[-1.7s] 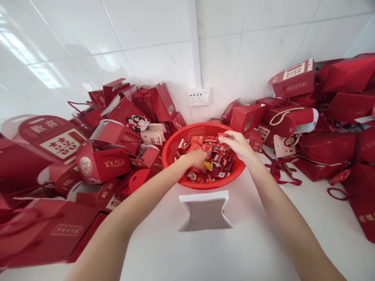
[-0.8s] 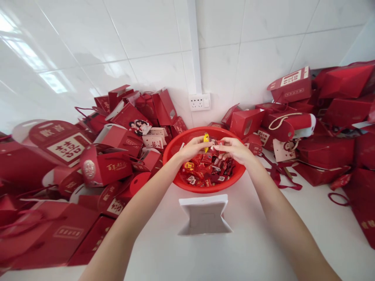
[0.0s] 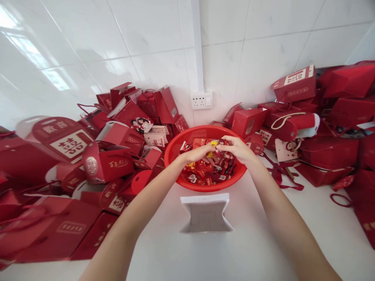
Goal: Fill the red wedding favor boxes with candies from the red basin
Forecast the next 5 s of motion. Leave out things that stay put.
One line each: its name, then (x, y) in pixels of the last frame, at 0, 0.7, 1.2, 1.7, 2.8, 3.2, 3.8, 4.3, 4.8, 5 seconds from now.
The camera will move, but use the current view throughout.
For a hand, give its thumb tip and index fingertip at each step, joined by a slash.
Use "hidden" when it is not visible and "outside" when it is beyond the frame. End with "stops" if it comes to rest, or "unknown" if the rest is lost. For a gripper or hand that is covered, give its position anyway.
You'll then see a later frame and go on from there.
red floral favor box with white characters: (206, 215) (206, 215) (206, 215) (206, 215) (208, 214) (207, 215) (207, 214) (207, 213) (203, 200) (204, 186)
yellow wrapped candy: (213, 145) (217, 143) (217, 143) (219, 139) (201, 192) hidden hidden hidden hidden hidden
handful of red wrapped candies: (224, 144) (227, 143) (228, 143) (231, 142) (221, 174) (214, 180) (206, 182) hidden hidden hidden
left hand: (216, 150)/(224, 149) (206, 168)/(212, 161) (210, 175)/(211, 168) (206, 155)/(207, 152) (191, 206)/(197, 205) (187, 207)/(202, 192) (187, 207)/(204, 192) (192, 209)/(202, 192) (192, 179)/(198, 177) (186, 165)/(189, 152)
right hand: (214, 147)/(219, 145) (219, 140)/(224, 140) (220, 140)/(224, 140) (222, 136)/(226, 136) (204, 186)/(207, 183) (199, 187)/(202, 190) (200, 194)/(199, 191) (206, 182)/(204, 179) (210, 178)/(203, 159) (204, 171)/(194, 156)

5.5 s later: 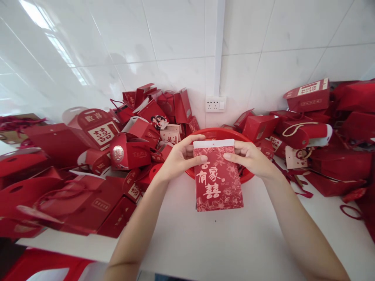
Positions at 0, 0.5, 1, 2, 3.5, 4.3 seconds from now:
red floral favor box with white characters: (218, 177) (217, 179) (218, 179) (221, 177) (220, 162) (164, 107)
left hand: (209, 160)/(206, 140) (210, 159)/(209, 149) (211, 161)/(210, 152) (207, 151)/(209, 157) (201, 146)/(193, 160) (151, 100)/(153, 110)
right hand: (222, 156)/(214, 150) (222, 156)/(221, 155) (223, 148)/(228, 160) (229, 145)/(231, 156) (236, 139)/(229, 138) (259, 126)/(253, 130)

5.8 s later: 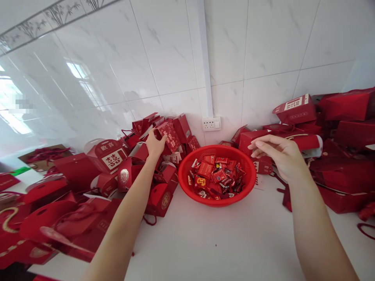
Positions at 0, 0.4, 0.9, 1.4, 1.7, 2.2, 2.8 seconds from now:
red floral favor box with white characters: (169, 136) (172, 136) (213, 143) (212, 142) (212, 141) (211, 140) (173, 130)
left hand: (165, 135)/(156, 128) (162, 132)/(153, 127) (198, 135)/(189, 130) (200, 133)/(194, 130) (201, 131)/(194, 127) (200, 131)/(193, 126) (167, 130)/(160, 118)
right hand: (254, 142)/(252, 144) (245, 144)/(243, 145) (222, 153)/(232, 130) (222, 153)/(227, 132) (218, 155)/(224, 135) (216, 159)/(228, 131) (238, 145)/(251, 121)

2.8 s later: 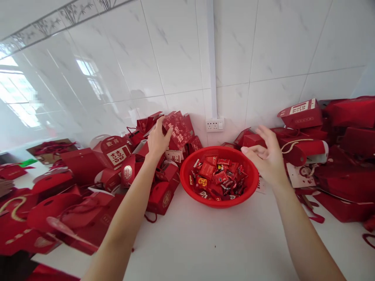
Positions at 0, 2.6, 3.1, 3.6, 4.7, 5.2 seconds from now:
red floral favor box with white characters: (177, 130) (169, 135) stops
plain red favor box with window slot: (252, 141) (252, 141) (251, 145) (258, 138) (208, 219) (209, 223)

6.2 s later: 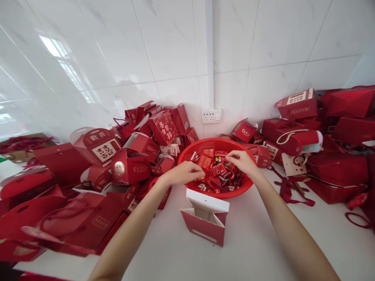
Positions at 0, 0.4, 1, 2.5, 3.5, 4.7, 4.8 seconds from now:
handful of red and dark wrapped candies: hidden hidden hidden (222, 161) (236, 154) (230, 155) (232, 154)
left hand: (206, 177)/(205, 182) (206, 193)/(209, 187) (213, 170)/(218, 170) (213, 168)/(223, 159) (211, 173)/(217, 167) (221, 154)/(225, 148) (220, 154)/(226, 147)
right hand: (226, 157)/(226, 160) (227, 156)/(227, 159) (228, 155)/(228, 158) (224, 161)/(224, 159) (230, 151)/(232, 151) (231, 149)/(233, 150) (232, 147)/(236, 150)

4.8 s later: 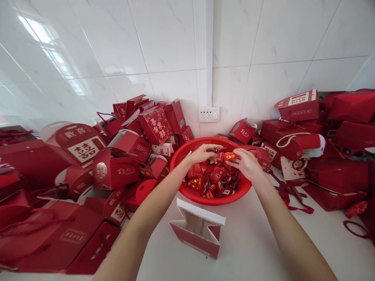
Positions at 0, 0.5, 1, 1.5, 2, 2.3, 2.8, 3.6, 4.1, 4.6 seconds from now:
handful of red and dark wrapped candies: (230, 157) (234, 157) (233, 157) (229, 154) (235, 151) (235, 151) (235, 152) (233, 152) (242, 150) (253, 146)
left hand: (217, 156)/(223, 148) (216, 156)/(225, 146) (216, 154)/(218, 157) (226, 155)/(225, 152) (223, 170)/(224, 171) (213, 177)/(213, 172) (222, 183)/(217, 175) (217, 171)/(222, 169) (222, 166)/(229, 164) (228, 186)/(230, 174)
right hand: (231, 150)/(234, 153) (230, 150)/(234, 152) (232, 147)/(232, 149) (226, 150)/(233, 150) (236, 144)/(240, 150) (236, 144)/(240, 150) (236, 143)/(240, 149) (236, 144)/(239, 147) (244, 140)/(247, 147) (255, 136)/(257, 142)

